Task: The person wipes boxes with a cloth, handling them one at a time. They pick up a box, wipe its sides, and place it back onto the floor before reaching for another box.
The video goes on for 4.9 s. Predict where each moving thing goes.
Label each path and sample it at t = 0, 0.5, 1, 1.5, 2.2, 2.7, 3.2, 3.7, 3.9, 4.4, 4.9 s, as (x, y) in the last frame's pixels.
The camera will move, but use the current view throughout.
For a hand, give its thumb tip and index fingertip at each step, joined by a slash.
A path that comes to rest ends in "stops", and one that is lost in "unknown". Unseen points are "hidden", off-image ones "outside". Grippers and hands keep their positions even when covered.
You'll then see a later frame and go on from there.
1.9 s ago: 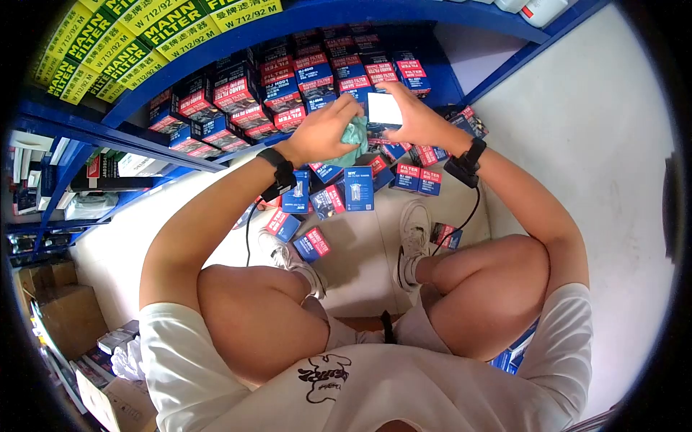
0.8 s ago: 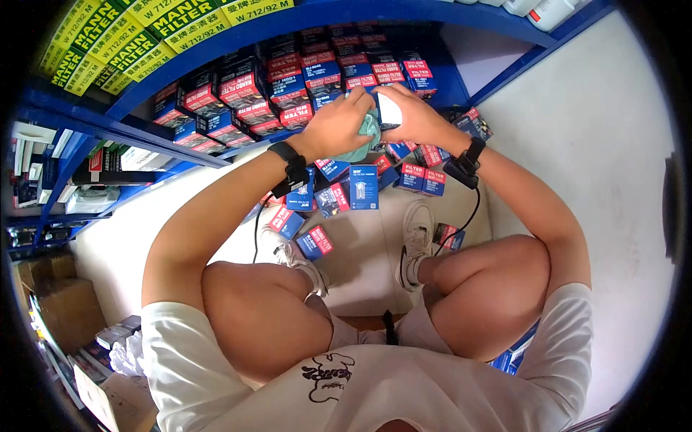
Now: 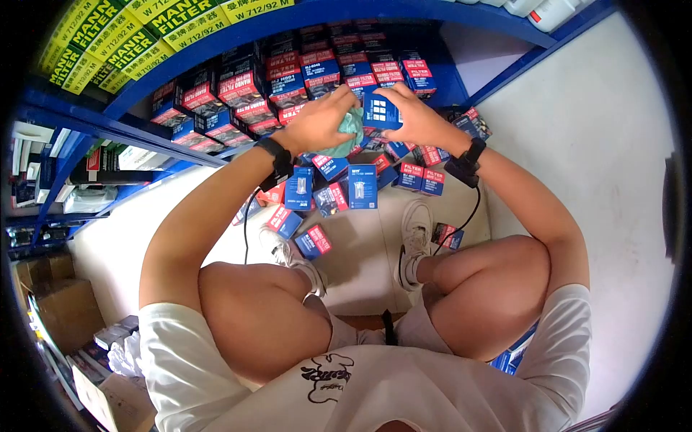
green cloth: (348, 132) (352, 118) (351, 128) (364, 127) (354, 138) (355, 134) (350, 143) (357, 123) (371, 132) (342, 138) (366, 133)
left hand: (352, 132)/(355, 102) (355, 114)/(354, 87) (353, 122)/(353, 95) (370, 122)/(371, 94) (358, 124)/(354, 98) (358, 127)/(355, 101) (353, 136)/(351, 108) (356, 121)/(354, 90) (367, 132)/(367, 101) (343, 132)/(340, 105) (367, 130)/(373, 103)
right hand: (382, 134)/(376, 90) (376, 139)/(376, 98) (391, 133)/(390, 92) (385, 131)/(378, 92) (379, 141)/(370, 98) (385, 127)/(384, 83) (391, 125)/(387, 87) (385, 136)/(375, 89) (391, 133)/(381, 90) (385, 133)/(381, 91) (383, 131)/(377, 87)

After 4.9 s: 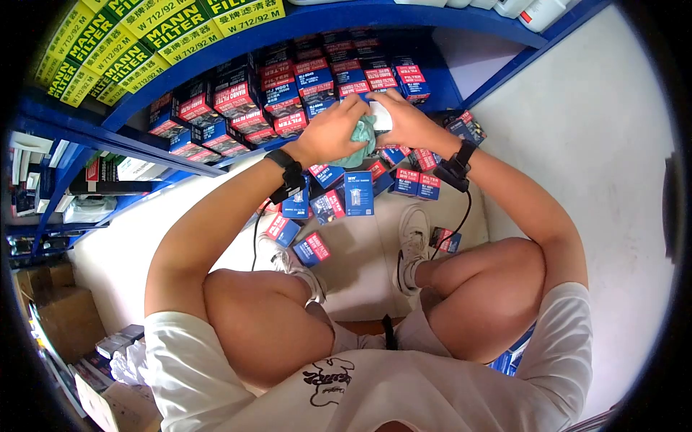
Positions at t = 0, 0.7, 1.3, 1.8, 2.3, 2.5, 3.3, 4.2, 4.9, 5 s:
green cloth: (360, 140) (354, 144) (343, 145) (343, 145) (345, 138) (351, 138) (341, 140) stops
left hand: (361, 138)/(366, 111) (356, 142)/(360, 115) (349, 134)/(342, 109) (349, 126)/(341, 106) (347, 132)/(333, 104) (356, 134)/(344, 106) (344, 131)/(337, 104) (349, 127)/(345, 102) (346, 136)/(347, 108) (345, 136)/(345, 107)
right hand: (377, 138)/(370, 94) (377, 148)/(369, 102) (375, 127)/(385, 89) (379, 141)/(376, 91) (373, 145)/(371, 99) (376, 146)/(368, 105) (382, 128)/(394, 96) (379, 143)/(372, 104) (375, 113)/(377, 101) (374, 111)/(376, 97)

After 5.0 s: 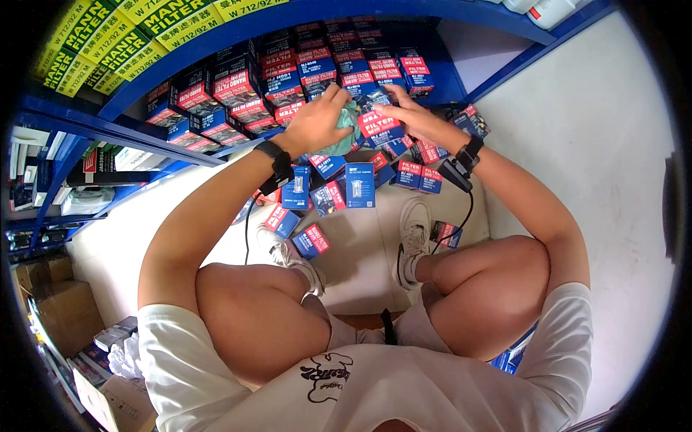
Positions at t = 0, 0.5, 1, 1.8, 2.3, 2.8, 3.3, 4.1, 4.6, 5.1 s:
green cloth: (344, 130) (340, 134) (352, 141) (362, 148) stops
blue and red filter box: (379, 119) (376, 123) (389, 121) (445, 107) (436, 98) (433, 94) (433, 86) stops
left hand: (347, 126)/(348, 96) (345, 124)/(343, 97) (357, 133)/(358, 106) (368, 142)/(372, 115) (369, 141)/(373, 115) (368, 144)/(372, 117) stops
right hand: (378, 102)/(379, 87) (383, 148)/(372, 100) (390, 137)/(380, 101) (444, 117)/(437, 89) (438, 108)/(429, 81) (439, 100)/(430, 83) (429, 110)/(432, 112) (427, 117)/(418, 110) (424, 110)/(416, 97) (424, 114)/(412, 97)

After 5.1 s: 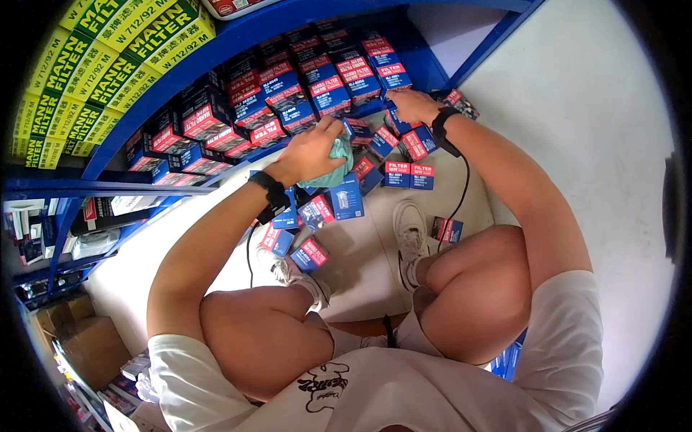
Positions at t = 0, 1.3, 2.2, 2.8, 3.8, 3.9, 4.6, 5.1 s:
green cloth: (336, 161) (340, 168) (341, 167) (341, 171) (338, 168) (336, 166) (330, 149) (326, 144)
blue and red filter box: (422, 176) (422, 176) (417, 177) (415, 157) (386, 153) (377, 156) (350, 144) (345, 136)
left hand: (340, 157)/(340, 128) (342, 163)/(346, 134) (345, 160)/(347, 132) (344, 164)/(349, 136) (343, 163)/(347, 130) (340, 163)/(345, 130) (331, 141)/(326, 113) (329, 137)/(322, 109)
right hand: (403, 109)/(389, 93) (413, 156)/(412, 151) (426, 186)/(416, 161) (427, 165)/(411, 134) (394, 168)/(379, 133) (387, 169)/(371, 132) (354, 161)/(342, 119) (346, 155)/(337, 112)

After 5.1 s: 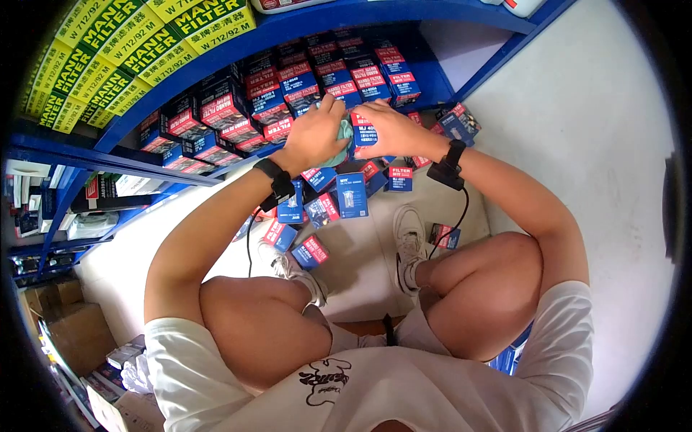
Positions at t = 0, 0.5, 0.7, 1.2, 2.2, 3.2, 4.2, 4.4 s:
green cloth: (341, 143) (339, 144) (344, 151) (341, 145) (339, 150) (347, 145) (339, 136) (330, 134)
blue and red filter box: (364, 133) (364, 129) (367, 125) (369, 124) (372, 115) (368, 129) (364, 137) (358, 127)
left hand: (344, 136)/(340, 109) (341, 135)/(338, 107) (346, 144)/(346, 115) (340, 144)/(340, 114) (340, 144)/(341, 116) (347, 140)/(345, 112) (342, 131)/(338, 104) (331, 127)/(325, 101)
right hand: (359, 154)/(354, 113) (362, 149)/(351, 110) (361, 145)/(352, 105) (364, 143)/(358, 100) (366, 133)/(371, 88) (367, 149)/(357, 107) (363, 156)/(356, 109) (362, 146)/(365, 100)

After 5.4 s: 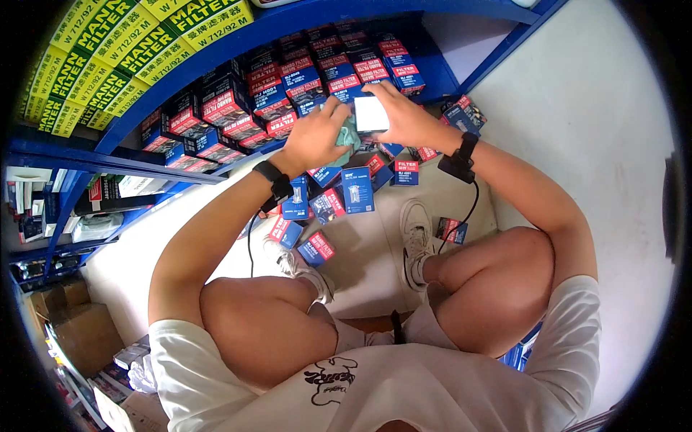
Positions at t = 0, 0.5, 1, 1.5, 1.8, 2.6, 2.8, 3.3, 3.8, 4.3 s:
green cloth: (346, 140) (340, 130) (341, 132) (344, 136) (345, 139) (335, 131) (338, 133) (335, 129) (337, 149) (336, 153)
blue and red filter box: (372, 117) (363, 125) (367, 123) (371, 114) (373, 115) (371, 123) (370, 126) (369, 125) (369, 136) (369, 139)
left hand: (343, 143)/(346, 113) (343, 124)/(339, 98) (343, 126)/(340, 98) (344, 131)/(340, 103) (348, 138)/(348, 110) (330, 130)/(330, 100) (333, 136)/(331, 106) (330, 132)/(328, 97) (337, 157)/(326, 117) (335, 163)/(323, 131)
right hand: (374, 131)/(367, 87) (365, 141)/(351, 101) (366, 143)/(352, 98) (367, 136)/(356, 90) (371, 134)/(361, 90) (387, 137)/(371, 99) (384, 141)/(371, 103) (379, 140)/(371, 103) (382, 148)/(370, 113) (384, 152)/(370, 119)

